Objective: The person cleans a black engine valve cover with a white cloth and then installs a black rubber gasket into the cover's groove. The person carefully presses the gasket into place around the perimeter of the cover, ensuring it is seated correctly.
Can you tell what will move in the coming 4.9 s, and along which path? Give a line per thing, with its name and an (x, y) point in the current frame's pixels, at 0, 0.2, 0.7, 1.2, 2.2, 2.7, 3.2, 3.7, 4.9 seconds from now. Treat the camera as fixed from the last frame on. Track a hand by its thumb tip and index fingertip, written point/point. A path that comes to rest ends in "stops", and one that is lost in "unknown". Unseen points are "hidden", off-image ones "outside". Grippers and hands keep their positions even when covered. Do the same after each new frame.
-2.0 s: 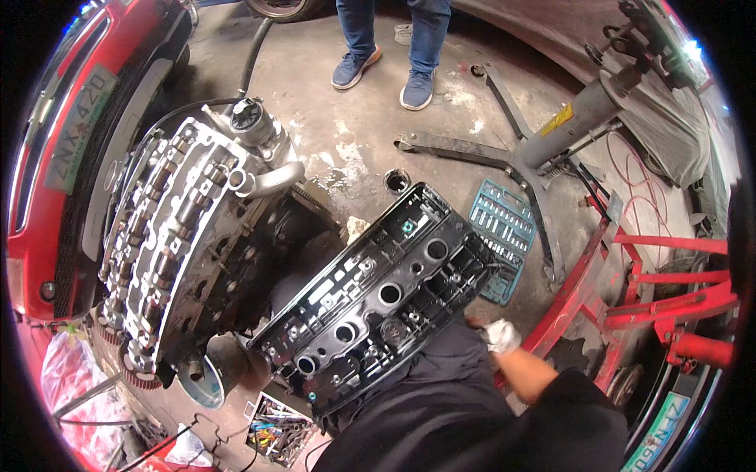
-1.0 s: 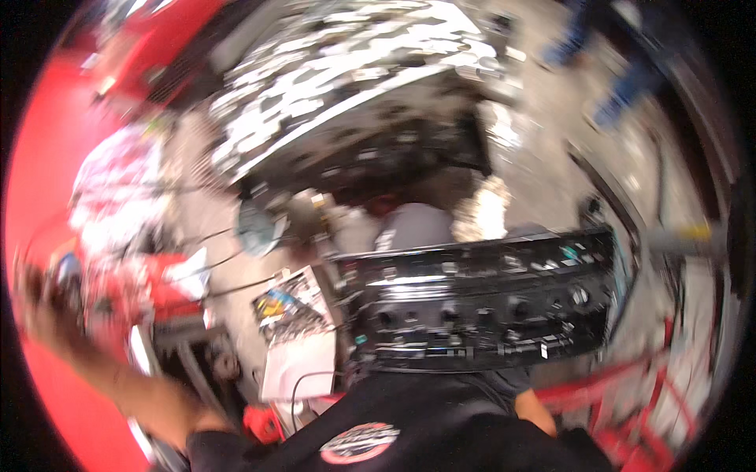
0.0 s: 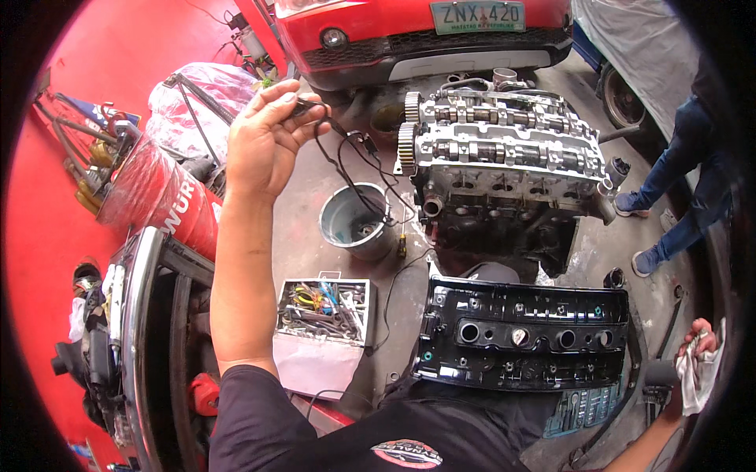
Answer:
white cloth: (699, 372) (692, 327) (537, 214) (386, 159) hidden hidden hidden (532, 424) hidden
black rubber gasket: (352, 171) (373, 165) (349, 162) (352, 96) (392, 182) (521, 168) (615, 218) (537, 318) (520, 323)
left hand: (282, 94)/(295, 82) (308, 82)/(311, 66) (277, 35)/(285, 15) (266, 57)/(265, 36) unknown
right hand: (699, 346)/(699, 334) (682, 296)/(685, 277) (553, 187)/(556, 181) (397, 66)/(392, 54) (726, 298)/(725, 284) unknown

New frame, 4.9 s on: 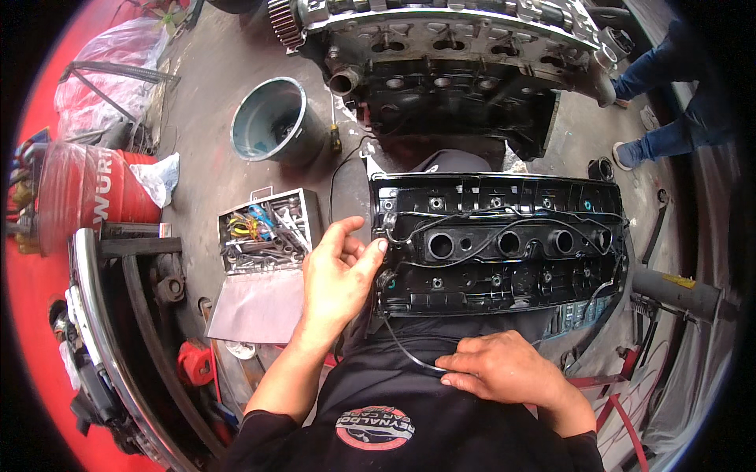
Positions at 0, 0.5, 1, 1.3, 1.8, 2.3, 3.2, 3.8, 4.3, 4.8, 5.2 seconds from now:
black engine valve cover: (502, 245) (502, 245) (502, 245) (502, 245) (502, 245) (502, 245) (502, 245) (537, 243) (540, 241) (533, 243) (551, 243)
white cloth: hidden (528, 350) (662, 170) (722, 163) hidden hidden (547, 325) (553, 324) (564, 327) (558, 323) (558, 326)
black rubber gasket: (496, 236) (511, 229) (639, 294) (650, 192) (635, 120) (686, 179) (576, 262) (555, 256) (563, 253) (553, 253) (561, 247)
left hand: (385, 246)/(361, 222) (387, 222)/(371, 224) unknown
right hand: (447, 383)/(443, 366) (435, 372)/(431, 354) unknown

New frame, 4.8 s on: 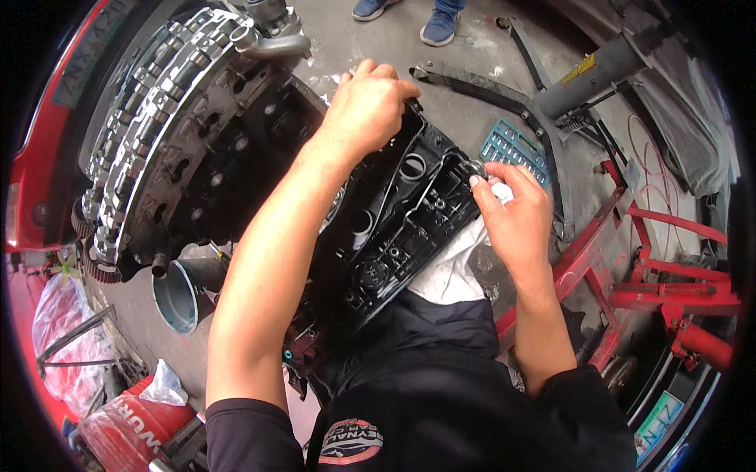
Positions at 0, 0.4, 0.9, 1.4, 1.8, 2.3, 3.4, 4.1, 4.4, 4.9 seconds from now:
black engine valve cover: (364, 230) (379, 212) (373, 237) stops
white cloth: (455, 265) (459, 267) (458, 250) (460, 232) (478, 220) (462, 243) (484, 197) (484, 200) stops
black rubber gasket: (390, 218) (390, 207) (342, 242) (342, 243) (350, 232) (372, 244) (396, 213) (382, 232) (378, 230) (390, 227)
left hand: (398, 106)/(412, 91) (379, 234)/(354, 205) (324, 301)/(317, 279) (289, 303)/(286, 274) (269, 306)/(254, 272) (407, 154)/(398, 145) (417, 136)/(410, 131) (408, 155)/(397, 150) (409, 161)/(394, 152) (427, 143)/(416, 135)
right hand: (479, 183)/(491, 167) (482, 186)/(500, 167) (439, 155)/(424, 138) (424, 142)/(423, 132) (480, 128)/(476, 107) (443, 157)/(441, 145) (429, 121)/(437, 120) (430, 133)/(437, 135) (428, 138)/(438, 139) (424, 121)/(423, 107)

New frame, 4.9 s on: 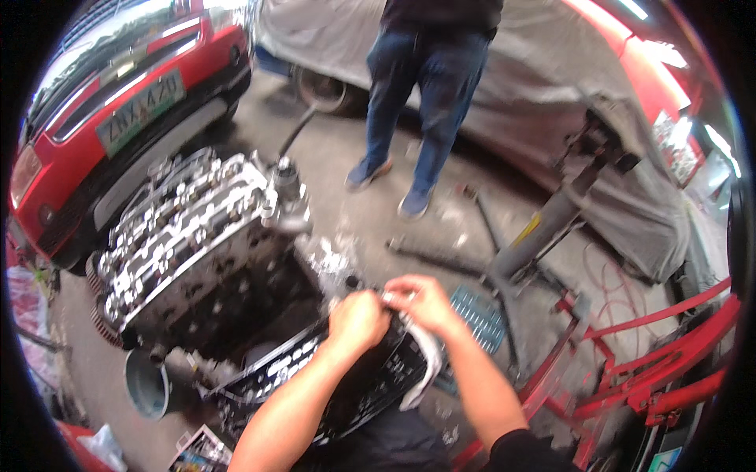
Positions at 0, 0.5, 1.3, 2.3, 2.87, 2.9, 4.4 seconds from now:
black engine valve cover: (348, 383) (348, 383) (348, 383) (324, 388) (329, 384) (329, 383) (330, 372)
white cloth: (428, 360) (420, 358) (431, 356) (442, 373) (436, 373) (436, 373) (446, 365)
black rubber gasket: (354, 378) (348, 374) (336, 369) (311, 380) (306, 369) (306, 369) (312, 355)
left hand: (387, 316)/(380, 309) (379, 311)/(369, 306) (330, 323)/(318, 312) (387, 368)/(384, 352) (370, 343)/(367, 333) (370, 344)/(369, 334) (395, 350)/(402, 335)
right hand: (386, 299)/(387, 287) (381, 298)/(381, 296) (427, 311)/(420, 307) (434, 348)/(443, 340) (428, 336)/(437, 326) (428, 336)/(438, 326) (422, 354)/(432, 346)

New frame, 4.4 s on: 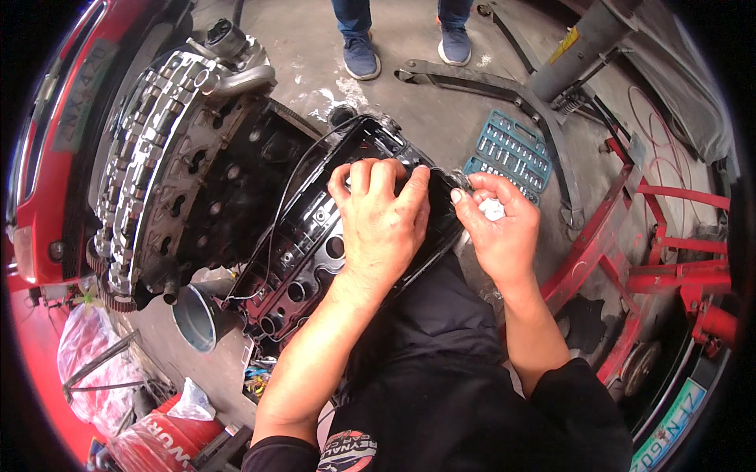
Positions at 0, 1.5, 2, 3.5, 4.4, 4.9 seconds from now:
black engine valve cover: (331, 242) (365, 257) (383, 266) (389, 229) (378, 269) (378, 270)
white cloth: (490, 210) (471, 239) (482, 232) (486, 233) (464, 255) (460, 246)
black rubber gasket: (307, 224) (313, 203) (340, 182) (373, 185) (334, 190) (333, 192)
left hand: (418, 193)/(423, 171) (425, 199)/(451, 180) (421, 204)/(454, 185) (380, 176)/(378, 143) (428, 196)/(457, 181) (428, 198)/(452, 182)
right hand: (455, 196)/(468, 184) (437, 238)/(465, 190) (423, 251)/(441, 199) (384, 277)/(399, 214) (462, 224)/(463, 207) (442, 226)/(456, 201)

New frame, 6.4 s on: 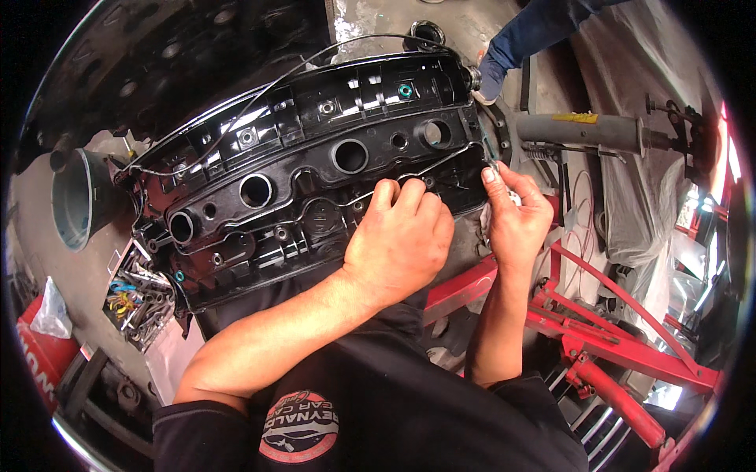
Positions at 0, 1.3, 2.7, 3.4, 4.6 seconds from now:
black engine valve cover: (310, 177) (317, 167) (324, 160) (322, 151) (320, 153)
white cloth: (510, 198) (492, 170) (474, 180) (472, 181) (461, 182)
black rubber gasket: (310, 183) (308, 140) (315, 134) (310, 126) (300, 125)
left hand: (432, 232)/(435, 215) (439, 169)/(468, 152) (420, 162)/(444, 155) (438, 148)/(435, 142) (432, 146)/(415, 135)
right hand: (484, 174)/(494, 164) (467, 141)/(469, 143) (450, 150)/(451, 143) (448, 141)/(450, 142) (445, 140)/(448, 135)

